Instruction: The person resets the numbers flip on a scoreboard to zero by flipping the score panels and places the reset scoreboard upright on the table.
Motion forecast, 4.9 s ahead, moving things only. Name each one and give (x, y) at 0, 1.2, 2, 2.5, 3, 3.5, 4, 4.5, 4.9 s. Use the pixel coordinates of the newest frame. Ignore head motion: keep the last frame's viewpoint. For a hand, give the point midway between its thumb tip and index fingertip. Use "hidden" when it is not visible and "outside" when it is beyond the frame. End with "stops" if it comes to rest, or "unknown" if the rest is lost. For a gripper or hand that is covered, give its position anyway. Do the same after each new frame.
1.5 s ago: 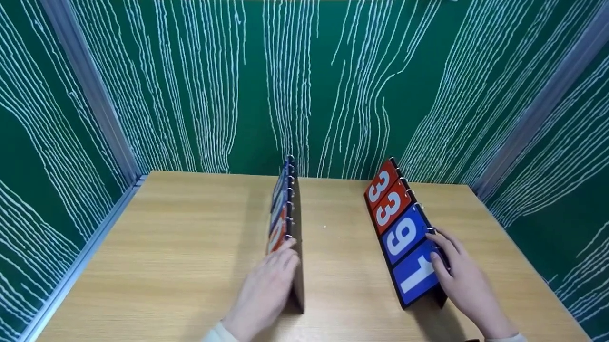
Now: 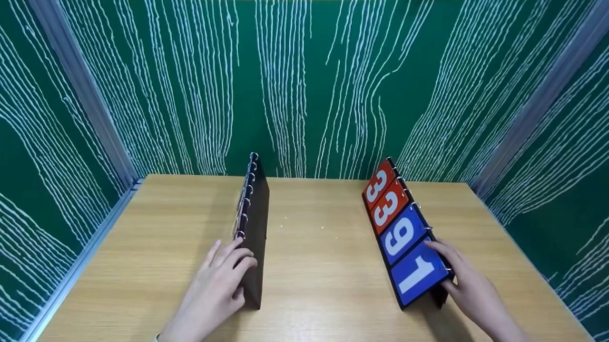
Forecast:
black flip scoreboard with red and blue number cards: (402, 230) (366, 235) (319, 237) stops
left hand: (257, 274) (315, 281) (347, 290) stops
right hand: (443, 257) (394, 266) (341, 280) (337, 277) (343, 285) (349, 305) (358, 304) (376, 289) (398, 273)

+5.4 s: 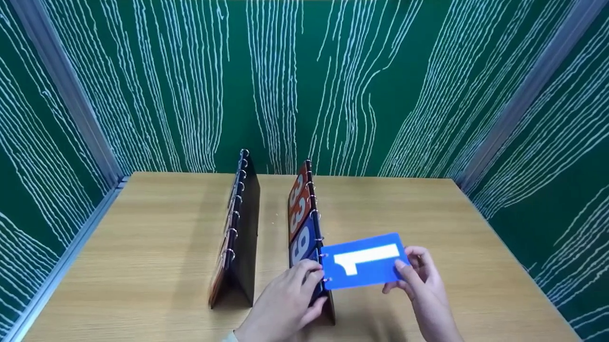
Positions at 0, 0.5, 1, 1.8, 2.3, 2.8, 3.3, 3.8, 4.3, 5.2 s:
left hand: (337, 284) (337, 284) (336, 295) (346, 302) (341, 300) (339, 296) (339, 285) stops
right hand: (409, 254) (389, 253) (363, 248) (313, 259) (294, 273) (297, 275) (311, 253) (339, 232) (344, 232) (338, 238)

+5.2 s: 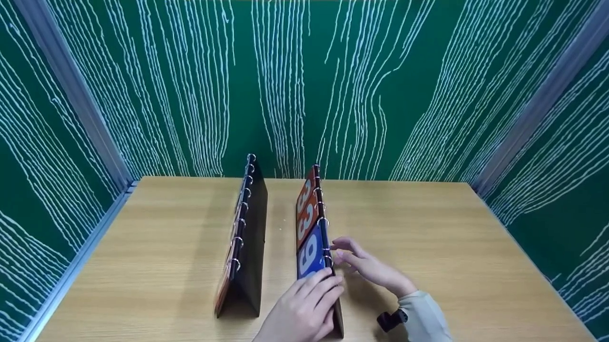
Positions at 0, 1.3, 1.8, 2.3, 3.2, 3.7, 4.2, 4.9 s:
right hand: (347, 246) (347, 253) (356, 253) (363, 251) (378, 238) (396, 222) (395, 217) (361, 208)

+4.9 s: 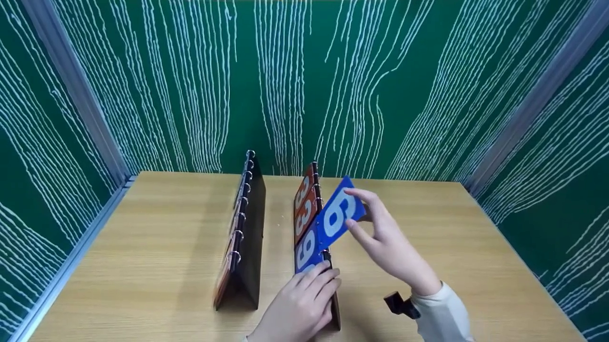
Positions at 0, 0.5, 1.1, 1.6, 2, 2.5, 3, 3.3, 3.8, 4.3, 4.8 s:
right hand: (359, 203) (321, 205) (299, 234) (307, 248) (310, 239) (308, 234) (323, 212) (350, 203) (343, 223) (345, 236) (345, 243)

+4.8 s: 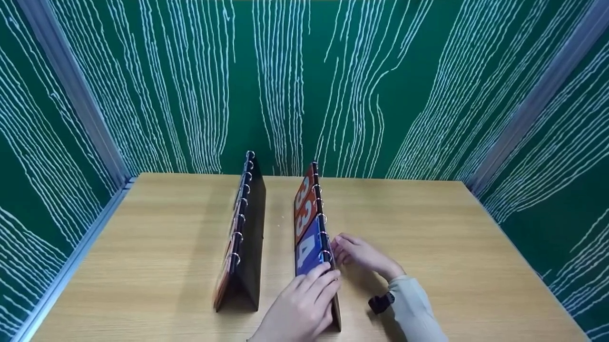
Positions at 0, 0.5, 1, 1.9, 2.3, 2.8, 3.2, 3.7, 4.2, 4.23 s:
right hand: (346, 243) (357, 245) (379, 236) (397, 197) (368, 200) (318, 217) (308, 237) (310, 234) (315, 239) (315, 239)

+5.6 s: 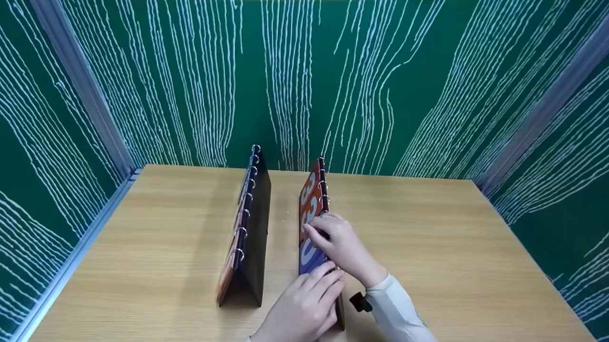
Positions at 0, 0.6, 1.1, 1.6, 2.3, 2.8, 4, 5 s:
right hand: (318, 230) (332, 208) (354, 205) (345, 218) (344, 218) unknown

